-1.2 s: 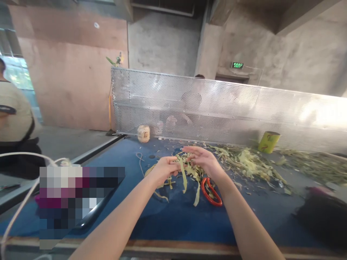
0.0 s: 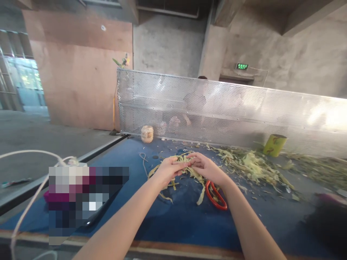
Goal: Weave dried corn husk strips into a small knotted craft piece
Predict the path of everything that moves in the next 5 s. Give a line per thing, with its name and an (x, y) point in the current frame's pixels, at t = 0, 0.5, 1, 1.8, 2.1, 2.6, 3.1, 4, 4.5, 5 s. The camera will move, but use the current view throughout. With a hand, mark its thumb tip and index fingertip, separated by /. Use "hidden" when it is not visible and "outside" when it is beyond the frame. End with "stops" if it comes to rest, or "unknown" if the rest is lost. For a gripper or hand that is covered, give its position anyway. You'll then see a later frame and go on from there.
left hand: (190, 163)/(187, 158) (189, 164)/(179, 155) (193, 175)/(189, 160) (192, 170)/(184, 156) (193, 167)/(183, 153) (192, 167)/(185, 156) (193, 169)/(184, 156) (186, 164)/(178, 152) (185, 162)/(179, 147) (184, 162)/(179, 148)
right hand: (193, 168)/(187, 160) (193, 165)/(190, 162) (189, 169)/(185, 170) (190, 163)/(185, 164) (187, 162)/(184, 159) (197, 154)/(195, 147) (209, 148)/(201, 149) (189, 169)/(187, 157) (187, 167)/(188, 148) (185, 167)/(189, 145)

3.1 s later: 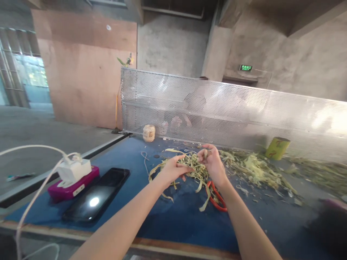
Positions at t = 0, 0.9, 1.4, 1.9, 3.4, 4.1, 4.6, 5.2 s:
knotted corn husk strips: (192, 162) (187, 161) (188, 163) (185, 161) (185, 164) (184, 160) stops
left hand: (194, 169)/(186, 156) (187, 164)/(179, 152) (186, 162)/(181, 147) (185, 162)/(181, 148) (186, 164)/(182, 152) (186, 163)/(180, 152) (185, 159)/(179, 150) (188, 160)/(183, 152)
right hand: (210, 149)/(203, 149) (190, 169)/(189, 157) (188, 167)/(189, 148) (186, 167)/(191, 145) (187, 167)/(188, 168) (185, 169)/(186, 168) (187, 164)/(186, 164) (187, 165)/(186, 162)

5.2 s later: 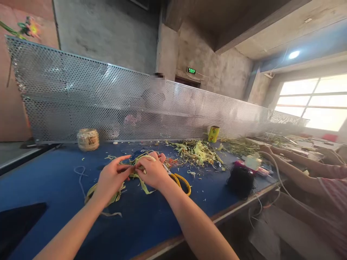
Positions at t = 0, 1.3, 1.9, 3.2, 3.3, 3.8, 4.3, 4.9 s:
left hand: (136, 165)/(132, 157) (133, 164)/(130, 157) (132, 164)/(130, 161) (135, 162)/(130, 156) (135, 162)/(130, 156) (131, 159)/(125, 156) stops
right hand: (138, 170)/(136, 168) (134, 168)/(132, 163) (135, 169)/(132, 162) (135, 166)/(132, 160) (134, 168)/(131, 159) (134, 165)/(139, 155) (135, 167)/(139, 153) (133, 166)/(137, 150)

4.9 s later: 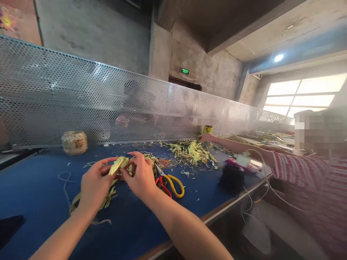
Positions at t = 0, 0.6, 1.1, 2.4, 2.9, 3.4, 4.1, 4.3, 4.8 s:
left hand: (122, 165)/(118, 161) (121, 168)/(117, 162) (109, 163)/(106, 160) (123, 167)/(116, 157) (124, 166)/(117, 154) (122, 164)/(114, 153) (121, 162)/(113, 150) (123, 164)/(113, 151) (123, 164)/(94, 149)
right hand: (123, 170)/(128, 154) (124, 170)/(126, 156) (135, 168)/(129, 165) (121, 179)/(121, 178) (128, 164)/(117, 177) (123, 183)/(121, 183) (132, 159)/(119, 173) (124, 165)/(117, 165) (123, 170)/(126, 169)

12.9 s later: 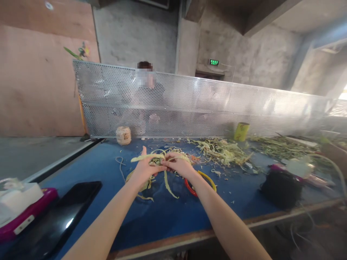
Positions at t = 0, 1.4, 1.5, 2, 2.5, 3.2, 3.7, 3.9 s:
left hand: (167, 170)/(142, 146) (161, 158)/(148, 148) (165, 161)/(149, 147) (168, 166)/(149, 150) (165, 159)/(151, 149) (159, 155)/(145, 148) (166, 162)/(150, 145) (168, 166)/(149, 143)
right hand: (160, 162)/(164, 164) (165, 158)/(164, 157) (166, 157)/(165, 156) (169, 152)/(169, 152) (168, 153)/(167, 153) (176, 146)/(165, 168) (175, 151)/(173, 152) (168, 155)/(167, 156)

